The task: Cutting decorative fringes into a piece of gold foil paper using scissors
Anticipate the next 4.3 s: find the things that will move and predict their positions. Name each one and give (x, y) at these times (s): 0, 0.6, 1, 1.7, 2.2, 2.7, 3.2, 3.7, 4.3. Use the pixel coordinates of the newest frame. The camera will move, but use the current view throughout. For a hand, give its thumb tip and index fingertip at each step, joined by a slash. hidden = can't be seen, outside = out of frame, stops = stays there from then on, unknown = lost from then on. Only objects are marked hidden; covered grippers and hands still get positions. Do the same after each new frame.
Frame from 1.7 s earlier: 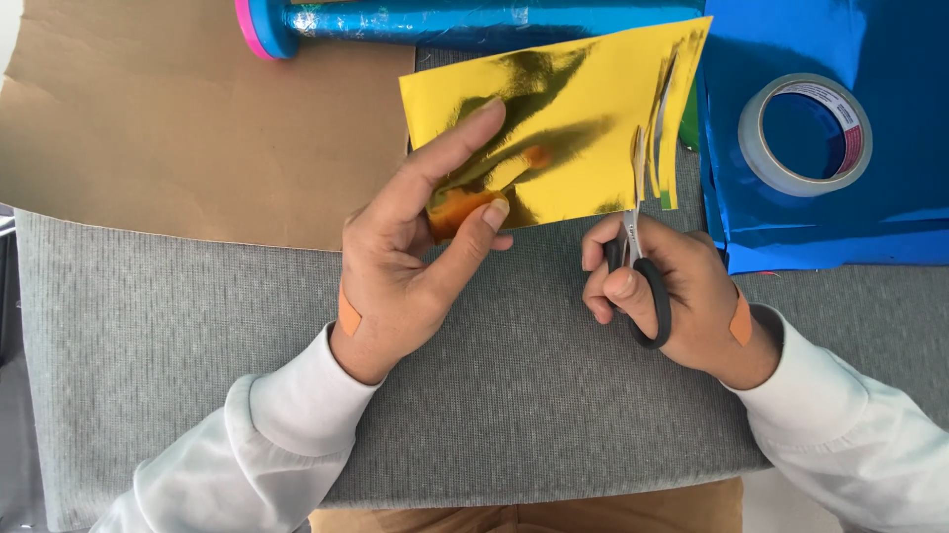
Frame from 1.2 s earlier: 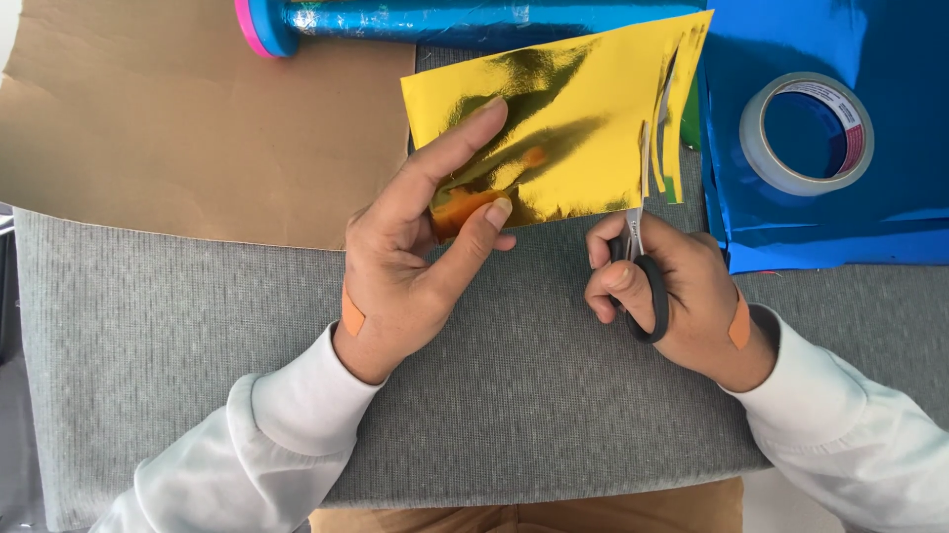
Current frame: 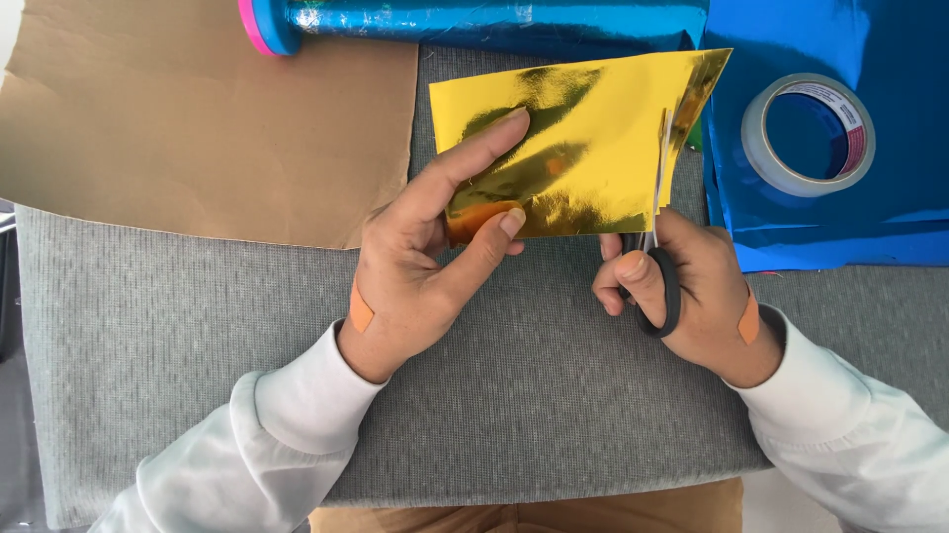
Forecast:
gold foil sheet: (565, 147) (566, 146) (582, 168) (581, 168) (583, 169) (583, 168) (553, 130) (519, 93) (535, 107)
black-handled scissors: (651, 230) (651, 227) (671, 223) (670, 221) (672, 220) (673, 218) (646, 230) (625, 248) (620, 244)
left hand: (517, 223)/(512, 132) (518, 224)/(513, 133) (527, 236)/(532, 152) (532, 240)/(532, 154) (531, 241)/(536, 153) (531, 240)/(535, 152) (501, 210)/(491, 116) (475, 184)/(445, 85) (486, 198)/(465, 101)
right hand: (620, 257)/(614, 265) (611, 255)/(617, 267) (638, 259)/(625, 256) (633, 251)/(622, 243) (630, 244)/(618, 240) (627, 244)/(632, 248) (619, 276)/(592, 242) (607, 317)/(571, 259) (596, 302)/(574, 258)

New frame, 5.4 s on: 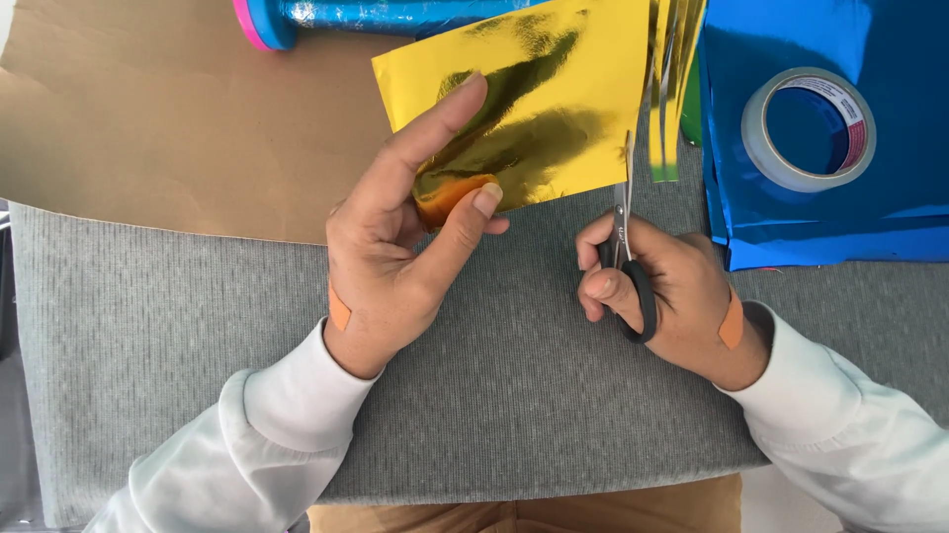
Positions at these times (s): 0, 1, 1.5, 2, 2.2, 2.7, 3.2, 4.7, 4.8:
gold foil sheet: (537, 104) (556, 128) (555, 126) (565, 143) (571, 149) (572, 149) (575, 159) (526, 101) (518, 97)
black-handled scissors: (623, 237) (634, 238) (635, 233) (645, 233) (649, 230) (649, 227) (654, 225) (624, 241) (620, 244)
left hand: (492, 199)/(467, 102) (508, 214)/(494, 120) (506, 212)/(495, 120) (514, 219)/(510, 126) (520, 224)/(515, 132) (519, 221)/(516, 130) (520, 226)/(522, 137) (483, 189)/(462, 91) (475, 186)/(449, 85)
right hand: (587, 275)/(589, 273) (607, 278)/(597, 269) (597, 266)/(601, 274) (617, 275)/(599, 259) (624, 269)/(607, 271) (612, 264)/(610, 270) (624, 265)/(615, 278) (604, 302)/(574, 250) (599, 307)/(571, 253)

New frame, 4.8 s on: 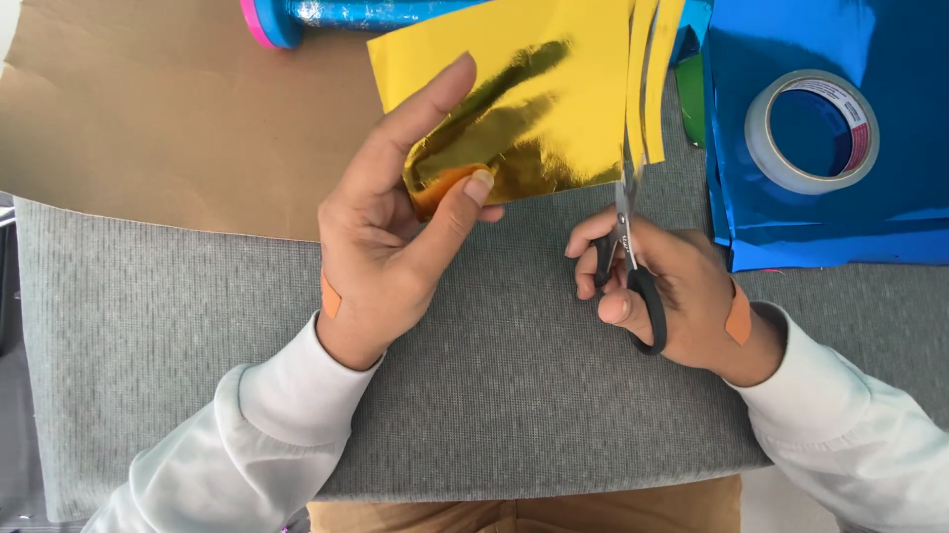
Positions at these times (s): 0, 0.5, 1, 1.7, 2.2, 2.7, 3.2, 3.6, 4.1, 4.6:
gold foil sheet: (525, 96) (526, 87) (524, 98) (535, 105) (540, 107) (542, 109) (542, 110) (563, 133) stops
left hand: (481, 184)/(456, 84) (476, 178)/(442, 76) (483, 183)/(458, 86) (493, 194)/(472, 94) (495, 196)/(474, 97) (495, 195)/(479, 99) (496, 197)/(480, 101) (513, 215)/(509, 123) stops
right hand: (603, 307)/(574, 253) (608, 303)/(574, 253) (595, 309)/(574, 260) (594, 298)/(575, 260) (595, 290)/(583, 268) (582, 283)/(589, 277) (579, 280)/(592, 282) (606, 286)/(590, 262) (597, 270)/(596, 270) (591, 271)/(596, 272)

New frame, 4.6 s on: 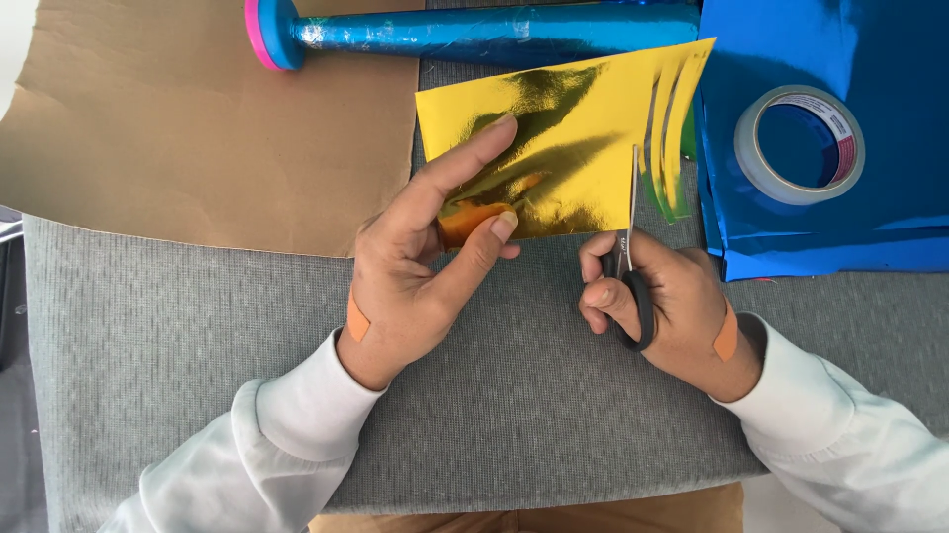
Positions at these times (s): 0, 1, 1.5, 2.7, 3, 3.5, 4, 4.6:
gold foil sheet: (556, 148) (568, 168) (577, 181) (585, 189) (586, 188) (571, 173) (524, 119) (526, 117)
black-handled scissors: (626, 247) (640, 241) (650, 241) (657, 233) (658, 231) (648, 240) (617, 255) (612, 256)
left hand: (508, 227)/(501, 138) (520, 237)/(519, 153) (524, 245)/(528, 164) (530, 252)/(539, 173) (539, 257)/(543, 170) (519, 244)/(524, 159) (484, 208)/(459, 109) (486, 206)/(466, 109)
right hand: (586, 281)/(592, 282) (604, 275)/(596, 280) (617, 279)/(604, 269) (615, 261)/(593, 236) (617, 260)/(610, 298) (616, 281)/(600, 280) (595, 317)/(564, 256) (588, 317)/(563, 265)

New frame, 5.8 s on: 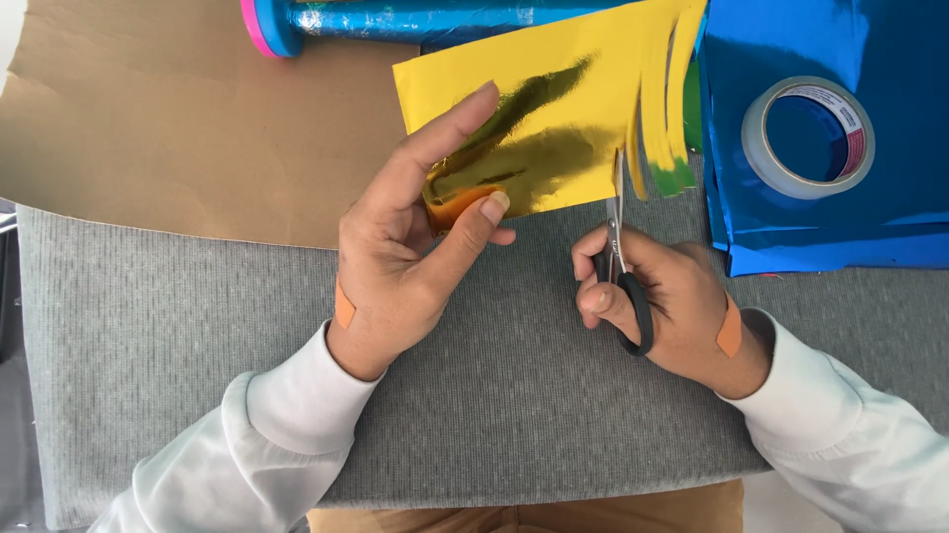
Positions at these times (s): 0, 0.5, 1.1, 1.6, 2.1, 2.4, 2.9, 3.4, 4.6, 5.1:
gold foil sheet: (544, 117) (540, 115) (540, 129) (560, 145) (561, 145) (558, 145) (585, 170) (581, 169) (594, 186) (594, 185)
black-handled scissors: (615, 250) (616, 249) (620, 253) (629, 249) (629, 248) (631, 248) (648, 244) (648, 240) (659, 231) (660, 229)
left hand: (499, 209)/(482, 108) (500, 207)/(484, 106) (496, 208)/(489, 119) (509, 219)/(508, 135) (509, 223)/(508, 138) (508, 221)/(508, 134) (520, 236)/(531, 155) (521, 234)/(528, 155) (529, 243)/(544, 169) (531, 242)/(543, 168)
right hand: (582, 288)/(585, 282) (577, 291)/(587, 289) (589, 297)/(585, 283) (597, 291)/(593, 282) (591, 281)/(594, 282) (594, 289)/(597, 283) (615, 290)/(607, 270) (606, 274)/(605, 299) (617, 263)/(593, 244) (610, 258)/(586, 217)

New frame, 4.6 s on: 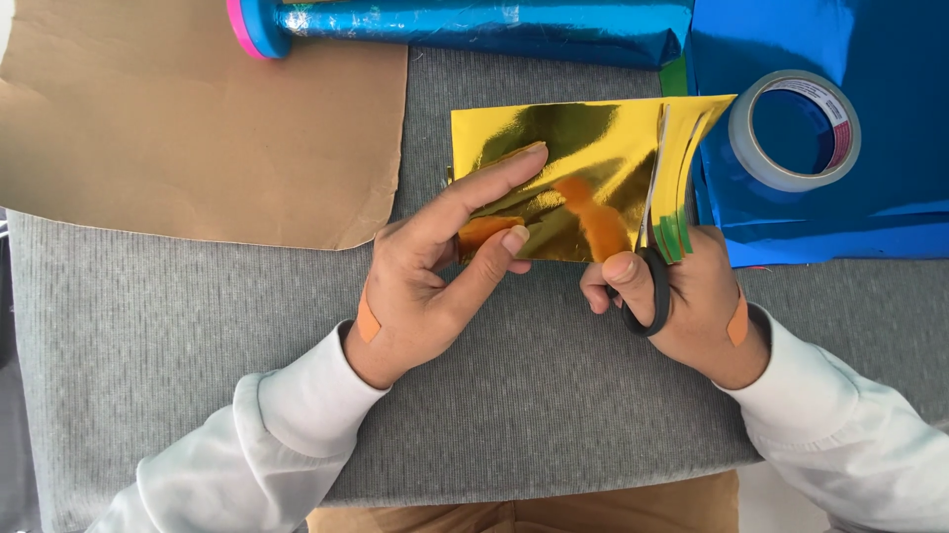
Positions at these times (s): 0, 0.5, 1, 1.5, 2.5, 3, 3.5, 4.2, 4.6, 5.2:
gold foil sheet: (578, 181) (578, 180) (577, 180) (511, 112) (534, 120) (515, 124) (512, 123) (534, 147) (533, 146) (541, 146)
black-handled scissors: (645, 225) (646, 223) (641, 234) (604, 251) (599, 250) (598, 253) (602, 253) (611, 249) stops
left hand: (515, 239)/(528, 164) (517, 238)/(527, 164) (521, 242)/(528, 163) (475, 204)/(448, 106) (488, 210)/(471, 117) (490, 208)/(469, 110) (490, 208)/(469, 114) (507, 224)/(498, 135) stops
right hand: (603, 257)/(582, 239) (597, 252)/(574, 213) (616, 275)/(579, 260) (585, 318)/(554, 256) (575, 310)/(555, 271) (565, 297)/(568, 285) (563, 294)/(573, 289) (590, 304)/(573, 272) (583, 293)/(577, 274) (576, 290)/(583, 286)

